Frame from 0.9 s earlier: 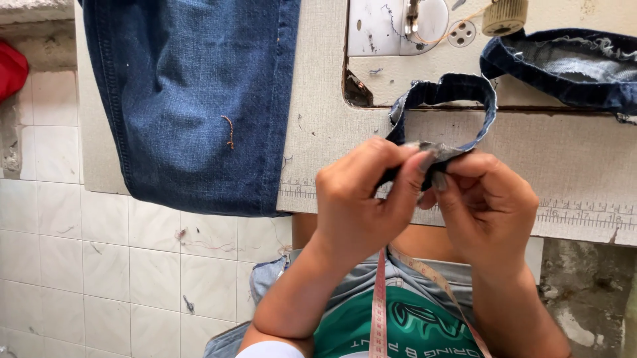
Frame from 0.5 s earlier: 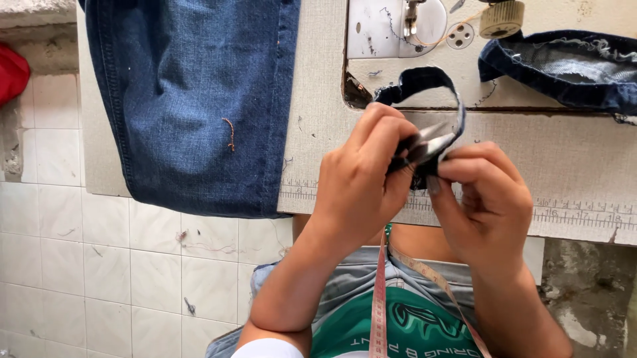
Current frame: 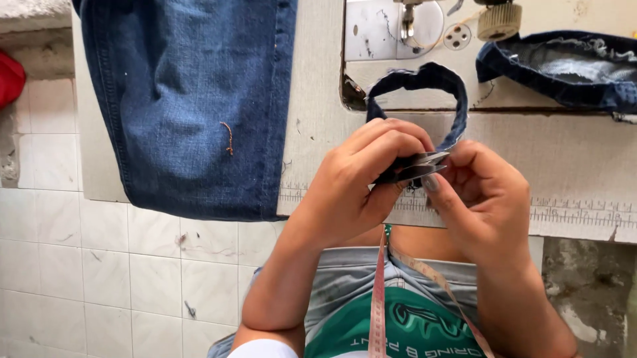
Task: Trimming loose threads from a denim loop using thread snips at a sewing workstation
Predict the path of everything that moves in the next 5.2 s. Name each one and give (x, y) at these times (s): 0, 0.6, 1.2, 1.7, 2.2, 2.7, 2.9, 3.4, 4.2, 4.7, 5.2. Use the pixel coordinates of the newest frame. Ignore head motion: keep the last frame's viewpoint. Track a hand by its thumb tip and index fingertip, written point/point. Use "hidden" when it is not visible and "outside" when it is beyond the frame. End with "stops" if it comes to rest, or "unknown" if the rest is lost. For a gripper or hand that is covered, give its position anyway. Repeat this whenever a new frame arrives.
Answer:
frayed denim hem loop: (418, 117) (444, 133) (443, 133) (448, 134) (450, 133) (449, 136) (447, 137) (438, 133) (447, 132) stops
black thread snips: (411, 168) (381, 163) (421, 195) (416, 202) (419, 203) (409, 204) (403, 204) (415, 167) (403, 149) (412, 195) (405, 195)
left hand: (402, 166)/(416, 163) (423, 172)/(386, 131) (434, 200)/(419, 186) (441, 200)/(421, 194) (442, 201)/(425, 193) (441, 198)/(424, 194) (436, 194)/(419, 202) (413, 166)/(413, 157) (418, 162)/(405, 136) (421, 195)/(417, 175) (423, 187)/(417, 180)
right hand: (431, 179)/(443, 173) (446, 183)/(446, 195) (450, 186)/(450, 199) (448, 190)/(455, 205) (453, 190)/(458, 207) (445, 192)/(453, 208) (441, 193)/(446, 205) (428, 194)/(428, 197) (429, 182)/(441, 198) (437, 181)/(447, 195) (433, 193)/(437, 201)

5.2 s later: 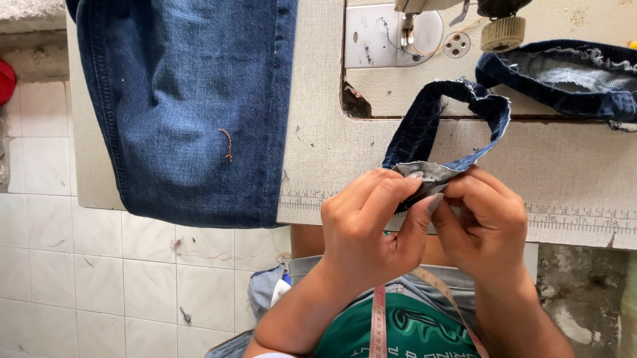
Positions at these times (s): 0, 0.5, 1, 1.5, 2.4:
black thread snips: (406, 204) (405, 184) (406, 185) (407, 187) (430, 206)
left hand: (425, 196)/(418, 188) (413, 183)/(420, 175) (395, 188)/(418, 170) (428, 198)/(411, 157) (440, 206)/(434, 183)
right hand: (432, 199)/(437, 208) (426, 200)/(427, 205) (432, 187)/(438, 184) (448, 183)/(456, 195) (457, 185)/(457, 199)

